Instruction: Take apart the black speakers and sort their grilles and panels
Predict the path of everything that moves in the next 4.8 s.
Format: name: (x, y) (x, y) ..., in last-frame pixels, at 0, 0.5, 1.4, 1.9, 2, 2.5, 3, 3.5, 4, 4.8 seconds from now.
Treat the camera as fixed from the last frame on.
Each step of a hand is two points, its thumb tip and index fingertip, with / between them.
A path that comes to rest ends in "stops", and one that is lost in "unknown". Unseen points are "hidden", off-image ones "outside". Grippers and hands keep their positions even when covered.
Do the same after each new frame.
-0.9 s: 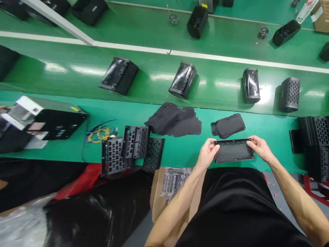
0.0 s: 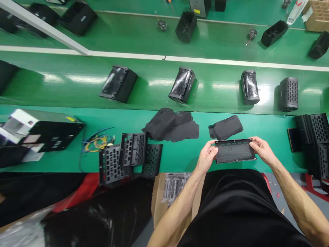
black perforated grille panel: (235, 151) (235, 149) (234, 150) (216, 130) (212, 126) (211, 121) (218, 130) hidden hidden hidden
black mesh cloth sheet: (235, 152) (235, 149) (234, 150) (216, 130) (212, 126) (211, 121) hidden hidden hidden hidden
black speaker body: (250, 87) (250, 87) (250, 87) (249, 84) (249, 84) (231, 85) (205, 131) (218, 157) (233, 154) (259, 163)
left hand: (219, 148)/(218, 142) (220, 146)/(219, 140) (224, 131)/(235, 145) (205, 120)/(227, 127) (199, 118)/(223, 123) (198, 122)/(217, 116) (215, 132)/(227, 118) (225, 142)/(234, 122) (222, 133)/(227, 113) (221, 140)/(233, 121)
right hand: (249, 142)/(248, 142) (250, 141)/(249, 140) (248, 135)/(248, 137) unknown

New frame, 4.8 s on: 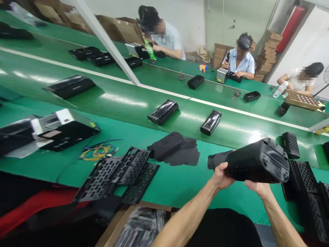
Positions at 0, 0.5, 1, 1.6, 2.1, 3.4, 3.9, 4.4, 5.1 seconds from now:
black perforated grille panel: hidden hidden hidden hidden hidden (243, 172) hidden hidden (269, 135)
black speaker body: (254, 162) (239, 166) (251, 165) (254, 165) (250, 178) (244, 167) hidden hidden (267, 135)
black perforated grille panel: (141, 183) (141, 183) (141, 183) (141, 183) (141, 183) (141, 183) (141, 183) (169, 184) (209, 185)
black mesh cloth sheet: (217, 161) (217, 161) (217, 161) (217, 161) (217, 161) (217, 161) (217, 161) (217, 161) (226, 161)
left hand: (226, 164)/(235, 152) (235, 177)/(235, 148) (228, 176)/(227, 151) (226, 175)/(225, 158) (223, 196)/(221, 178) (225, 177)/(222, 164) (179, 172)/(176, 181) unknown
right hand: (247, 177)/(266, 149) (246, 183)/(244, 156) (255, 189)/(262, 157) (258, 194)/(261, 173) (254, 214)/(254, 192) (252, 195)/(251, 189) unknown

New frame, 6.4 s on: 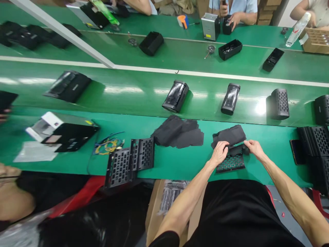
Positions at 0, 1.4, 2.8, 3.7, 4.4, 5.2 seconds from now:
black perforated grille panel: (230, 163) (231, 164) (236, 159) (236, 157) (235, 154) (236, 151)
black mesh cloth sheet: (236, 149) (231, 164) (236, 159) (236, 157) (235, 155) (236, 152)
left hand: (227, 147)/(230, 144) (220, 157)/(218, 158) (222, 152)/(223, 149) (222, 150)/(224, 147) (221, 148)/(223, 145) (220, 146)/(222, 143)
right hand: (242, 141)/(247, 146) (242, 156)/(243, 155) (249, 154)/(249, 154) (252, 150)/(252, 152) (250, 148)/(251, 150) (250, 147)/(248, 146)

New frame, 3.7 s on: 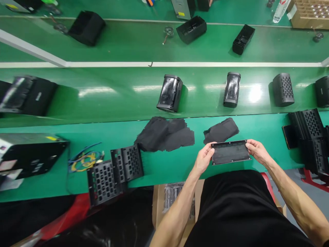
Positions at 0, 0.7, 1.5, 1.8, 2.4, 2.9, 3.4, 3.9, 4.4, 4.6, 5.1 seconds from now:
black perforated grille panel: (230, 152) (229, 150) (229, 147) (229, 146) (227, 144) (227, 142) (226, 140) (223, 147) (214, 136) (213, 133) (212, 132)
black mesh cloth sheet: (230, 153) (229, 151) (229, 148) (229, 146) (227, 144) (227, 143) (226, 141) (223, 147) (214, 136) (213, 133) (212, 132)
black speaker body: (232, 89) (232, 89) (232, 89) (232, 89) (232, 89) (232, 89) (232, 89) (232, 89) (237, 86) (233, 86) (242, 86)
left hand: (214, 148)/(217, 144) (213, 146)/(215, 141) (212, 144)/(214, 140) (212, 143)/(214, 139) (212, 143)/(212, 138) (211, 141)/(212, 136) (211, 142)/(211, 135) (216, 130)/(230, 139) (203, 125)/(224, 125) (203, 124)/(222, 124) (207, 128)/(215, 125)
right hand: (245, 144)/(246, 145) (244, 143)/(245, 143) (243, 141)/(242, 140) (243, 137)/(242, 139) (242, 134)/(241, 136) (241, 131)/(240, 133) (239, 130)/(239, 132) (234, 121)/(235, 125) (241, 91)/(247, 89) (237, 89)/(244, 87) (255, 92)/(253, 92)

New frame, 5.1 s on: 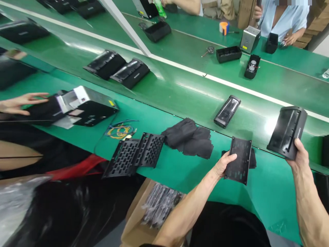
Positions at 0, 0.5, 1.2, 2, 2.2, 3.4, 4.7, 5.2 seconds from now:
black perforated grille panel: (238, 160) (238, 175) (240, 177) (240, 170) (242, 167) hidden (253, 186) (265, 183)
black mesh cloth sheet: (238, 160) (238, 175) (240, 179) (240, 173) (242, 170) hidden hidden hidden
black speaker body: (287, 132) (282, 182) (282, 191) (279, 195) (276, 194) (259, 175) (255, 188) (267, 186)
left hand: (236, 156)/(241, 153) (240, 174)/(239, 164) (242, 177)/(240, 167) (228, 157)/(241, 161) (231, 157)/(246, 160) (245, 166)/(255, 157) (241, 171)/(236, 171) (245, 180)/(246, 183)
right hand: (293, 139)/(290, 137) (287, 186)/(282, 179) (288, 196)/(281, 188) (285, 202)/(279, 183) (279, 203)/(281, 175) (256, 189)/(274, 159) (278, 187)/(274, 179) (274, 189)/(267, 180)

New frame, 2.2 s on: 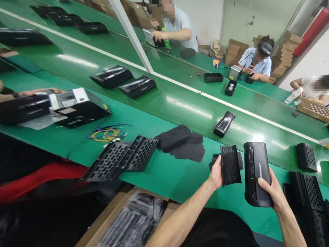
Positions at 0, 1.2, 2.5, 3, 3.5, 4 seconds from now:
black perforated grille panel: (231, 165) hidden (239, 183) (248, 177) hidden hidden
black speaker body: (257, 174) (244, 164) (242, 181) (251, 176) (243, 193) (240, 202)
left hand: (222, 154)/(235, 157) (234, 153)/(241, 150) (230, 167)/(226, 170) (234, 174)/(234, 180) (233, 186)/(230, 169) (228, 186)/(224, 178)
right hand: (258, 177)/(261, 164) (242, 172)/(254, 150) (261, 178)/(258, 176) (256, 177)/(252, 175) (249, 210)/(253, 183) (256, 205)/(253, 200)

